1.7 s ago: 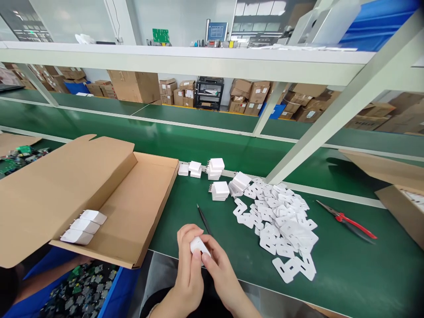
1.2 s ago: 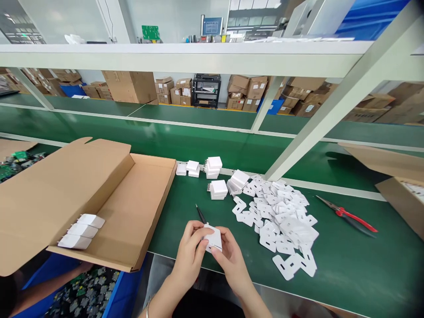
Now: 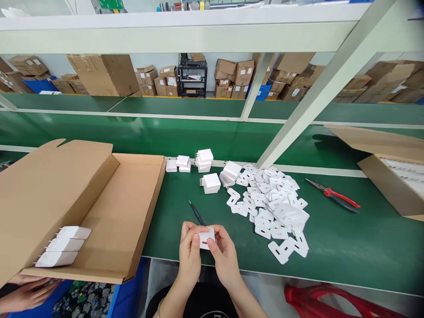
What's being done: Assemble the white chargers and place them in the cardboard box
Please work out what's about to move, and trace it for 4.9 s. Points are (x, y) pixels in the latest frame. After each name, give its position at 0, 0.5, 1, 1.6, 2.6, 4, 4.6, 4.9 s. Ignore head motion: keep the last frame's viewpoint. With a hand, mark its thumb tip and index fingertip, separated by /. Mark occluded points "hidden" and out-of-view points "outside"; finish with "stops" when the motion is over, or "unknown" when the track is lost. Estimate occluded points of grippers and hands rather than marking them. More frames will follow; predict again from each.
white charger: (207, 238) (199, 242) (140, 226) (162, 239) (195, 252) (192, 234) (206, 235) (209, 234)
white charger faceplate: (207, 244) (201, 268) (193, 299) hidden (197, 250) (193, 245) (207, 244) (209, 244)
left hand: (196, 232)/(209, 232) (205, 248)/(200, 225) (144, 224)/(130, 217) (167, 240)/(157, 226) (180, 237)/(187, 235) (184, 240)/(189, 222) (199, 238)/(207, 230) (200, 236)/(209, 230)
right hand: (208, 237)/(206, 233) (200, 257)/(200, 235) (199, 237)/(194, 229) (208, 301)/(197, 305) (215, 258)/(203, 253) (196, 240)/(194, 219) (209, 240)/(208, 223) (209, 238)/(209, 224)

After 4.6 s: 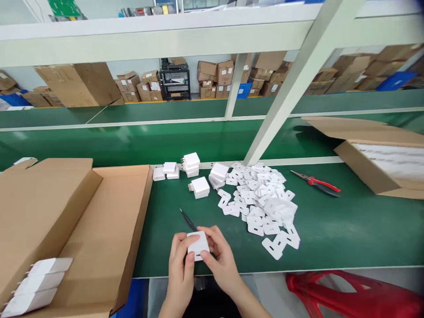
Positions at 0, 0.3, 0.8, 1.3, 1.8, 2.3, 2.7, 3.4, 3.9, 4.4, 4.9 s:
white charger: (197, 245) (201, 243) (197, 245) (198, 244) (198, 247) (180, 263) (40, 260) (50, 258) (46, 257) (52, 255) (59, 254)
white charger faceplate: hidden hidden hidden hidden hidden hidden (227, 213) (216, 224) stops
left hand: (190, 249)/(198, 239) (192, 247)/(201, 238) (190, 247)/(198, 240) (180, 251)/(197, 236) (184, 254)/(175, 225) (174, 251)/(181, 231) (67, 244)/(63, 235) (58, 248)/(53, 247) (57, 247)/(54, 245) (64, 247)/(58, 247) (60, 252)/(59, 244)
right hand: (200, 250)/(198, 232) (201, 248)/(200, 233) (196, 253)/(197, 234) (201, 251)/(200, 231) (196, 261)/(201, 235) (193, 265)/(193, 241) (227, 230)/(230, 215) (222, 228)/(215, 218) stops

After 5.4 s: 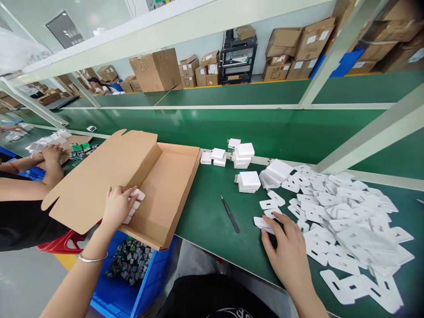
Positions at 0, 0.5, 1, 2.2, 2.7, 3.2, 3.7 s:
white charger: (279, 170) (279, 170) (279, 170) (286, 177) (222, 232) (225, 231) (229, 233)
white charger faceplate: (262, 223) (264, 224) (264, 223) (264, 220) (264, 223) (249, 229) (232, 234)
right hand: (265, 230)/(264, 219) (266, 230)/(264, 219) (266, 231)/(265, 218) (280, 181)/(288, 154) (269, 228)/(263, 217) (261, 236)/(252, 232) (243, 248)/(229, 239)

